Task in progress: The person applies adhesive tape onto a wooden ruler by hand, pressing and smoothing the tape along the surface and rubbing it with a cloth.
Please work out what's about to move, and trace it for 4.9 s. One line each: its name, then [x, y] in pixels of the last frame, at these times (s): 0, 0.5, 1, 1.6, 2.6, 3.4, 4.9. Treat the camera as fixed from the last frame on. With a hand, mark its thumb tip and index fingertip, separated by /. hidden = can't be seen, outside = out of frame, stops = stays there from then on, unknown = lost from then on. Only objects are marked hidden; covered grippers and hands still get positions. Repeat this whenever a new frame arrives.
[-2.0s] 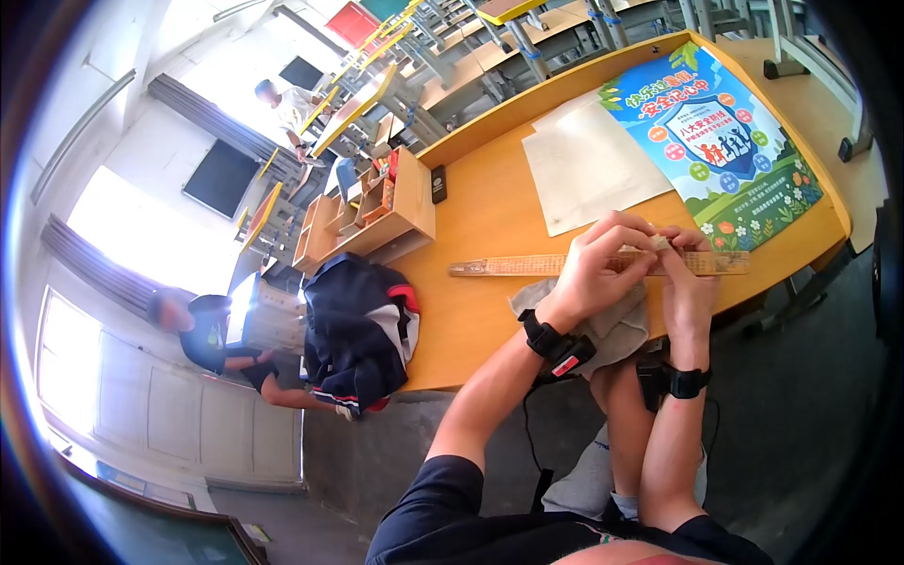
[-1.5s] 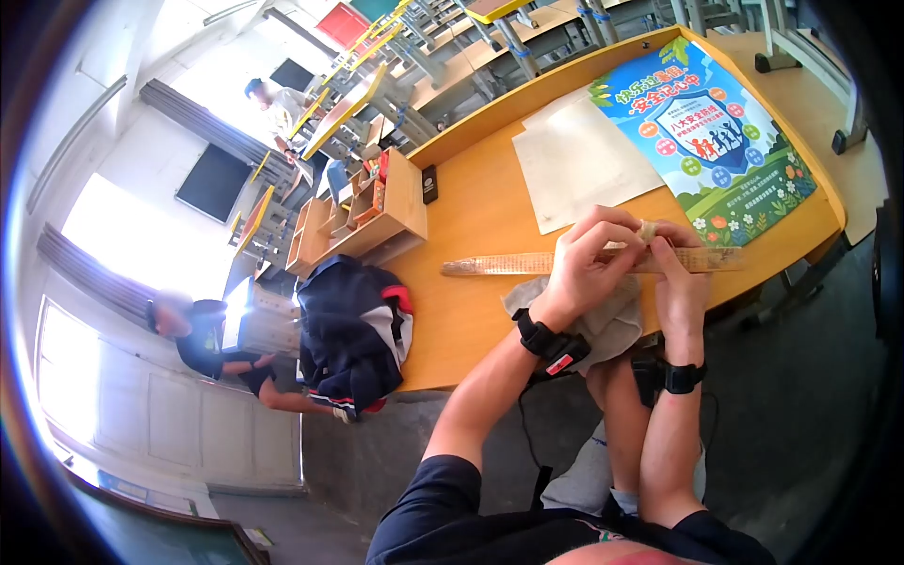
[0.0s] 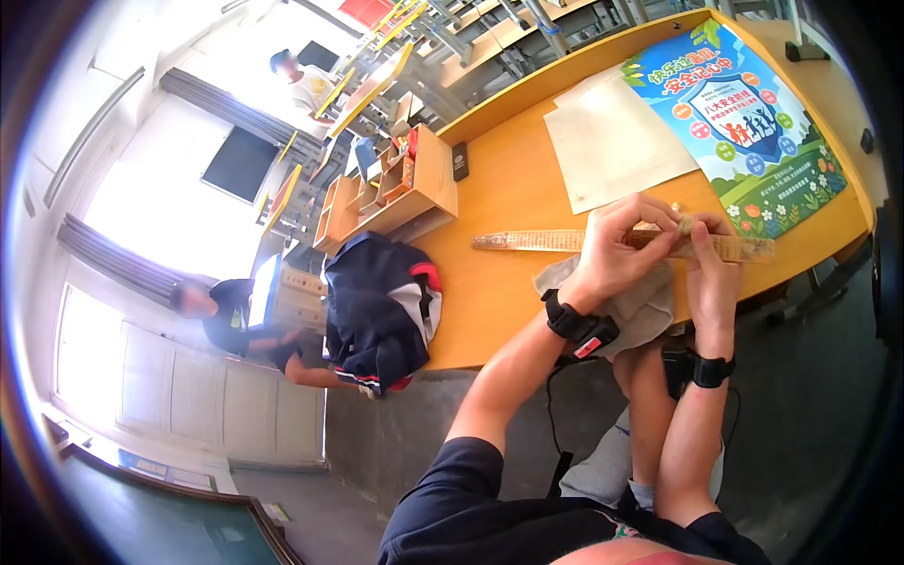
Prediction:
wooden ruler: [629, 243] [586, 262] [554, 271] [567, 253] [547, 254] [560, 243] [551, 235]
left hand: [672, 230]/[672, 224] [680, 253]/[667, 234] [592, 249]/[585, 232] [576, 227]/[575, 224] [571, 224]/[572, 215] [577, 218]/[581, 201] [484, 388]/[479, 379]
right hand: [700, 226]/[695, 220] [694, 229]/[683, 225] [633, 229]/[609, 228] [627, 224]/[605, 228] [624, 223]/[602, 228] [627, 224]/[621, 216] [620, 224]/[624, 206]

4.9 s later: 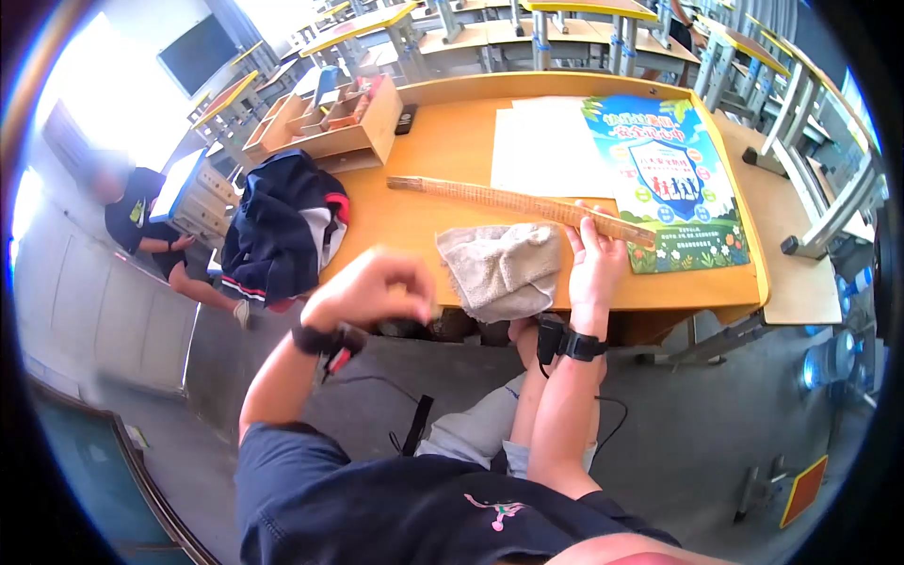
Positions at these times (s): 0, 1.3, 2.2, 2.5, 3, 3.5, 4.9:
wooden ruler: [525, 203] [514, 206] [538, 209] [547, 196] [535, 192] [540, 194] [546, 198]
left hand: [428, 312]/[424, 302] [423, 309]/[411, 293] [534, 215]/[521, 205] [535, 196]/[527, 191] [527, 201]/[532, 193] [528, 196]/[529, 187] [528, 187]/[528, 180]
right hand: [589, 221]/[597, 209] [591, 223]/[596, 210] [602, 223]/[610, 210] [594, 220]/[604, 213] [585, 228]/[592, 221] [579, 235]/[581, 226] [579, 234]/[580, 226]

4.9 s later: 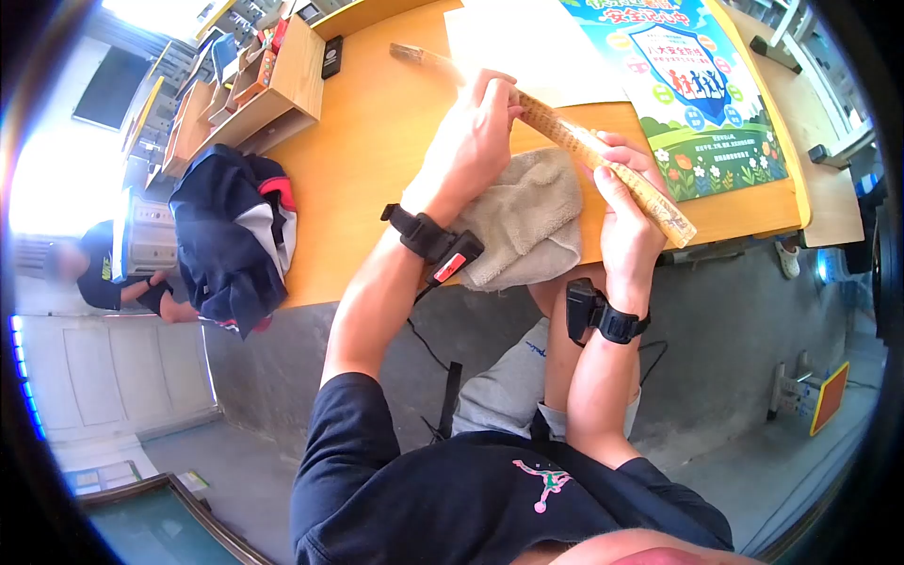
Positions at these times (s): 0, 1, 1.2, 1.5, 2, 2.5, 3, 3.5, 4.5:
wooden ruler: [544, 120] [550, 136] [549, 132] [551, 131] [552, 135] [553, 140] [568, 124] [557, 128] [573, 139]
left hand: [514, 108]/[511, 98] [537, 134]/[533, 121] [535, 134]/[528, 122] [536, 139]/[519, 129] [532, 128]/[524, 127] [528, 124]/[525, 120] [489, 90]/[469, 87] [531, 131]/[530, 131] [546, 132]/[515, 138]
right hand: [603, 168]/[604, 157] [650, 167]/[655, 145] [650, 164]/[654, 142] [650, 165]/[656, 144] [650, 167]/[655, 144] [652, 168]/[657, 146] [668, 172]/[681, 153] [661, 173]/[675, 155] [663, 189]/[676, 175]

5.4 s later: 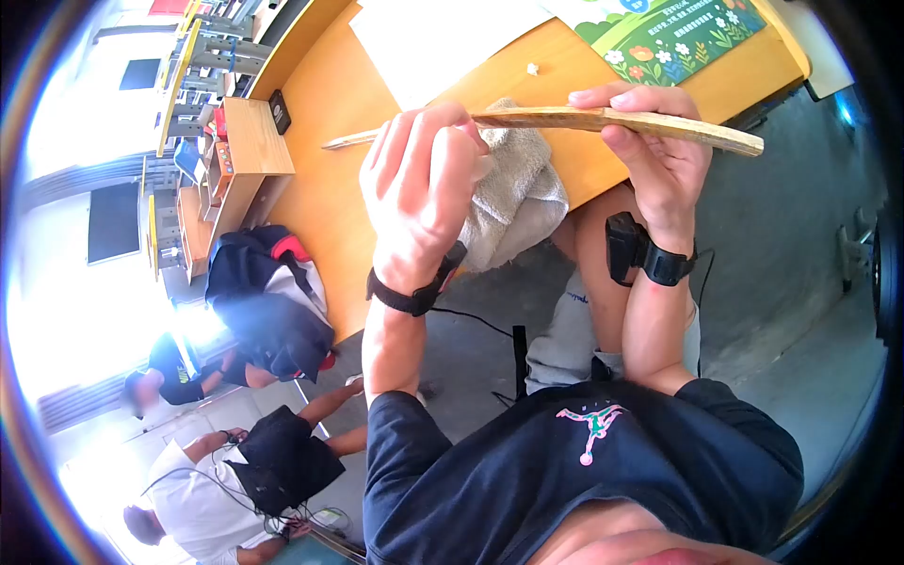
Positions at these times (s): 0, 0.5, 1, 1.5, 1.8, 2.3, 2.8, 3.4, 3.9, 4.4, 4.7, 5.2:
wooden ruler: [530, 117] [546, 120] [552, 115] [544, 110] [556, 107] [536, 108] [500, 119] [493, 121] [489, 111] [481, 110] [480, 109] [492, 128]
crumpled piece of tape: [457, 163] [474, 166] [484, 149] [469, 143] [457, 142] [458, 156] [463, 166] [465, 164] [449, 154] [436, 151] [420, 150] [411, 144]
left hand: [465, 144]/[458, 146] [472, 130]/[464, 161] [475, 123]/[472, 144] [473, 126]/[467, 138] [485, 120]/[459, 140] [488, 111]/[452, 145] [472, 125]/[445, 158] [474, 122]/[445, 160] [456, 111]/[436, 155] [438, 111]/[427, 150] [423, 112]/[415, 150] [421, 113]/[403, 145]
right hand: [613, 133]/[623, 102] [622, 145]/[623, 121] [617, 150]/[619, 134] [617, 143]/[618, 133] [626, 136]/[632, 128] [624, 128]/[635, 117] [623, 123]/[632, 104] [634, 118]/[624, 103] [646, 92]/[635, 87] [651, 91]/[638, 92] [656, 91]/[643, 91] [664, 90]/[643, 82]

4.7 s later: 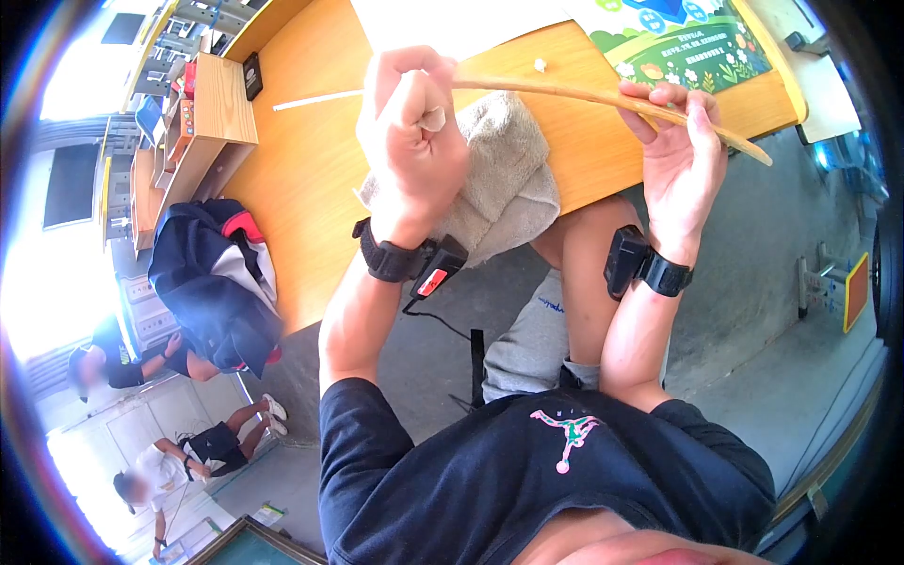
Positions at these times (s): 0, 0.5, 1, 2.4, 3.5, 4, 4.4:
wooden ruler: [516, 85] [527, 109] [529, 112] [561, 140] [569, 134] [564, 131] [559, 110]
crumpled piece of tape: [432, 120] [427, 110] [441, 113] [467, 156] [433, 125] [451, 134] [464, 135]
left hand: [444, 77]/[429, 118] [445, 76]/[417, 109] [459, 96]/[443, 106] [490, 139]/[467, 144] [492, 123]/[442, 130] [491, 121]/[454, 134] [490, 103]/[458, 124]
right hand: [698, 108]/[685, 105] [708, 109]/[685, 97] [708, 104]/[687, 88] [724, 143]/[712, 123] [736, 168]/[714, 124] [732, 163]/[714, 124] [732, 135]/[687, 101]

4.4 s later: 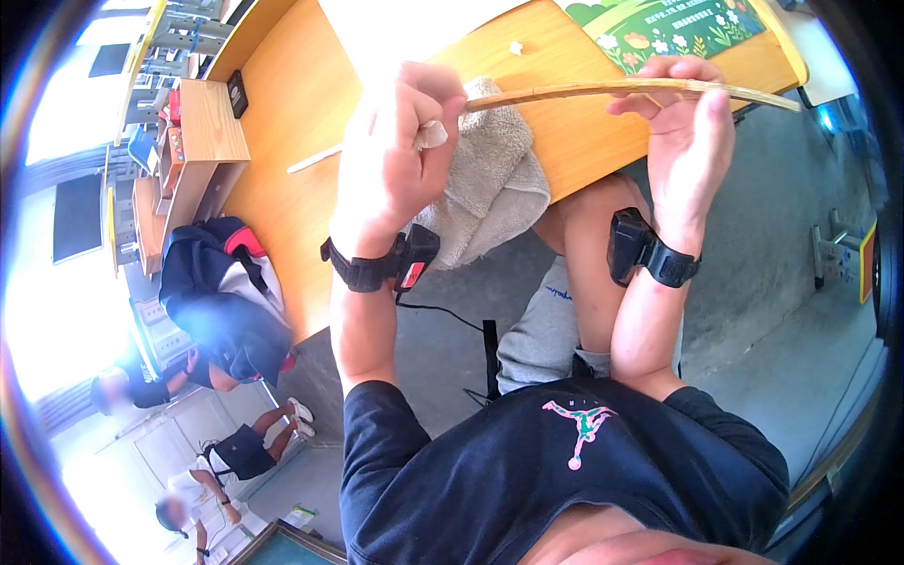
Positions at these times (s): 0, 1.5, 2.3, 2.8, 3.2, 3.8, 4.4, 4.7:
wooden ruler: [530, 95] [528, 91] [538, 101] [560, 94] [573, 90] [556, 88] [506, 97] [491, 101]
crumpled piece of tape: [431, 134] [421, 122] [376, 111] [434, 81] [441, 77] [407, 67] hidden hidden
left hand: [456, 96]/[422, 124] [447, 89]/[420, 116] [389, 102]/[384, 115] [449, 92]/[440, 67] [434, 74]/[453, 62] [406, 73]/[415, 74] [352, 82]/[385, 115] [350, 74]/[383, 71]
right hand: [728, 103]/[675, 69] [685, 108]/[678, 65] [676, 98]/[665, 55] [669, 92]/[659, 55] [671, 92]/[658, 52] [667, 87]/[647, 45] [663, 77]/[643, 44] [660, 78]/[636, 43]

